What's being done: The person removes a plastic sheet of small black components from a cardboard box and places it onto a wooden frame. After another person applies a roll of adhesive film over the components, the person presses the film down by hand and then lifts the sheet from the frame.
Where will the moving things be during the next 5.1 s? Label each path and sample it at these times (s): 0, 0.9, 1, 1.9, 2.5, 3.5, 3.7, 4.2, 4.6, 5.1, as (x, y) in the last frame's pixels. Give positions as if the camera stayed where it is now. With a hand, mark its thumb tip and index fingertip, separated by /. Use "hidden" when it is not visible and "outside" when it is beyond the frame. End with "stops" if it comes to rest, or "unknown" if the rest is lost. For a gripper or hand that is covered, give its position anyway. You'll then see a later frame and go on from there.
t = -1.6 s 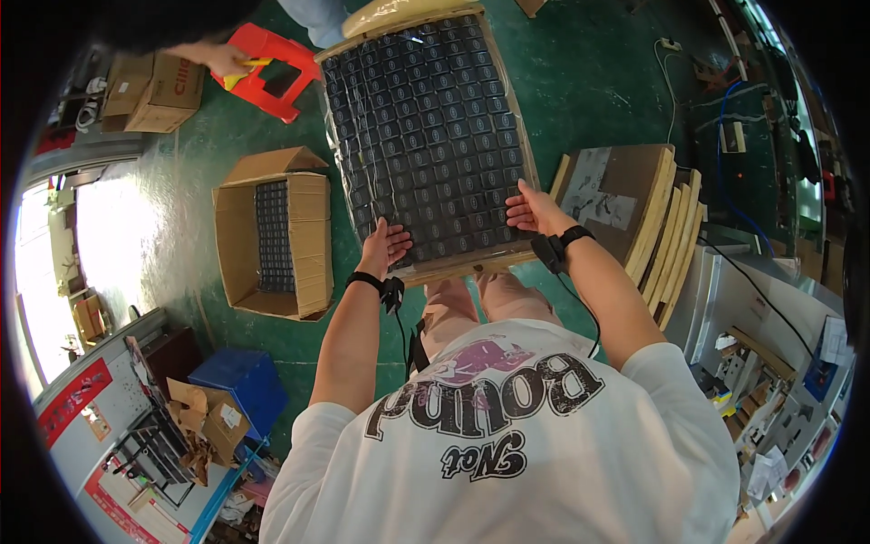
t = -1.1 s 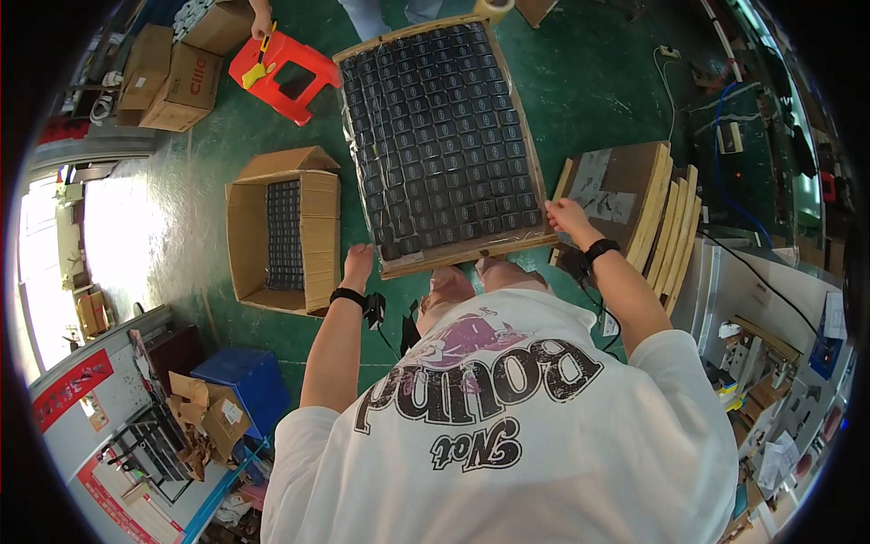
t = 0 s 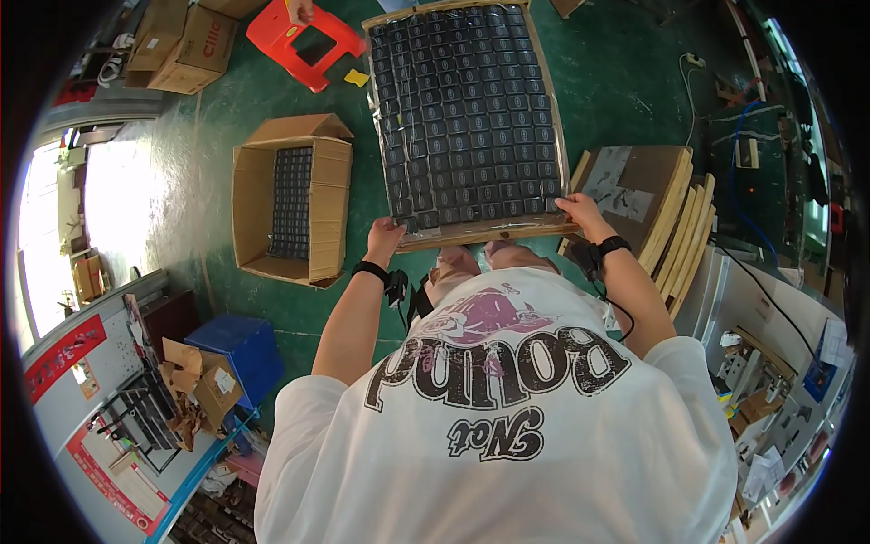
left hand: (403, 225)/(392, 219) (403, 239)/(388, 225) (404, 240)/(388, 224) (402, 242)/(398, 227) (398, 239)/(396, 231) (395, 237)/(396, 235) (395, 237)/(396, 236) (390, 238)/(394, 236) (390, 240)/(397, 235) (371, 247)/(371, 237)
right hand: (556, 201)/(562, 202) (564, 216)/(571, 201) (565, 216)/(571, 203) (563, 222)/(562, 211) (565, 217)/(567, 211) stops

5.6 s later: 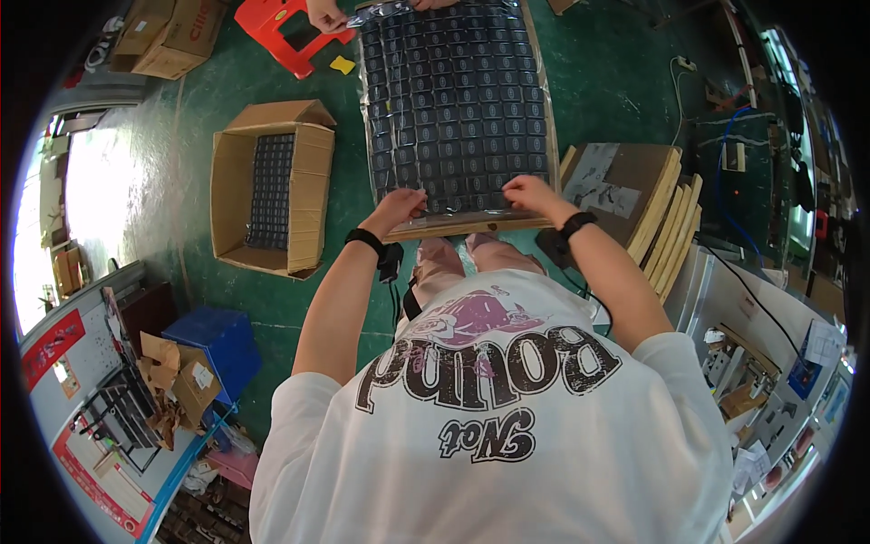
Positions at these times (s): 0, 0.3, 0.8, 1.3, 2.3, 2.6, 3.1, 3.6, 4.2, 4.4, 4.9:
left hand: (420, 191)/(423, 202) (405, 185)/(415, 200) (364, 197)/(355, 189) (427, 204)/(419, 159) unknown
right hand: (506, 192)/(505, 190) (518, 177)/(517, 193) (541, 181)/(548, 183) (512, 192)/(509, 155) unknown

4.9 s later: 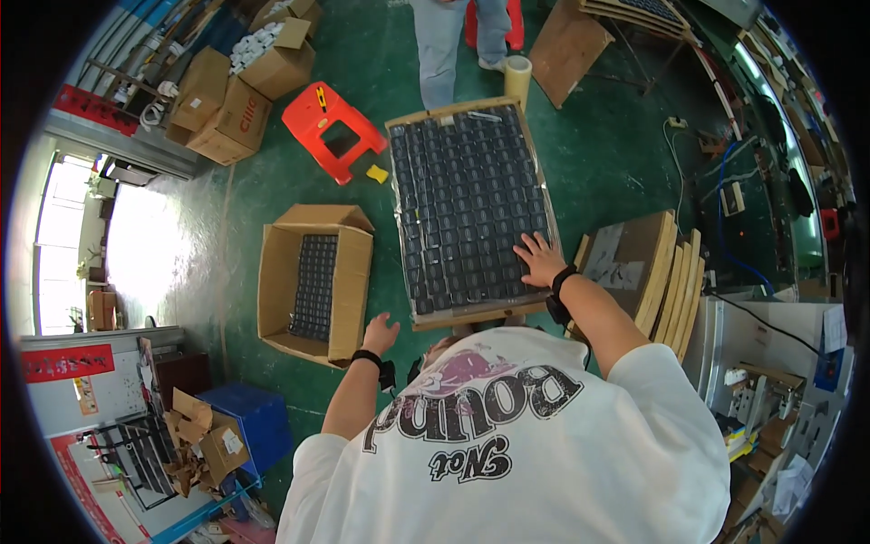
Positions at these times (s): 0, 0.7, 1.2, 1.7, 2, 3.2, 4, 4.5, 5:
left hand: (397, 324)/(386, 314) (454, 287)/(454, 302) (410, 282)/(415, 295) (419, 269)/(413, 248) (443, 258)/(432, 232) (449, 291)/(443, 260) (444, 293)/(443, 262) (413, 303)/(409, 277) (409, 309)/(400, 290)
right hand: (526, 277)/(518, 247) (489, 282)/(495, 293) (548, 257)/(543, 279) (528, 246)/(536, 233) (515, 246)/(521, 224) (478, 259)/(479, 237) (477, 273)/(475, 250) (539, 287)/(547, 267) (551, 291)/(563, 272)

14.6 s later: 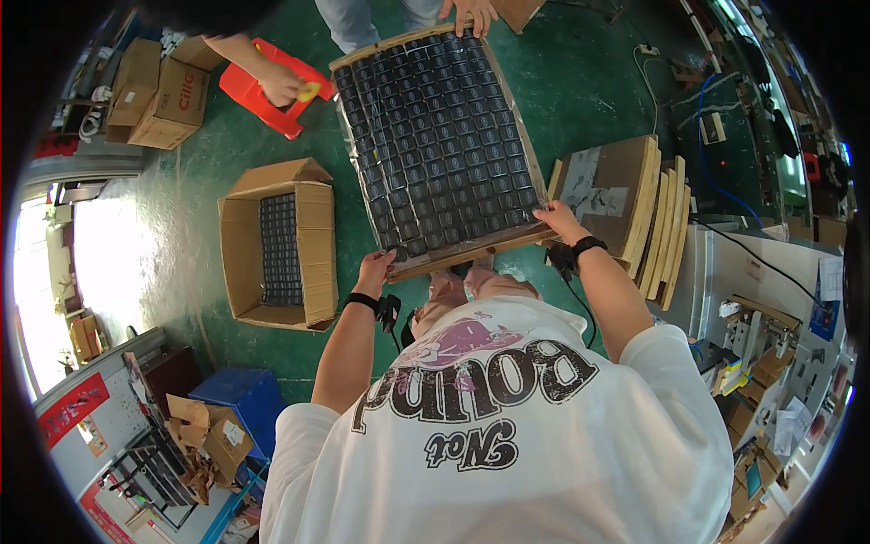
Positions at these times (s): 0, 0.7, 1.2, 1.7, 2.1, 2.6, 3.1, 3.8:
film-covered sheet of small black components: (432, 141) (435, 147) (434, 145) (434, 142) (431, 140) (415, 130) (358, 159) (313, 190)
left hand: (392, 250)/(388, 256) (393, 252)/(384, 249) (389, 245)/(386, 245) (390, 243)/(388, 242) (384, 242)/(383, 240) (359, 236)/(358, 230) (310, 231)/(313, 222) (264, 250)/(268, 241)
right hand: (533, 212)/(545, 207) (536, 212)/(543, 212) (536, 211)/(543, 209) (535, 212)/(543, 208) (539, 204)/(542, 202) (536, 186)/(540, 185) (496, 218)/(501, 219) (434, 250)/(442, 256)

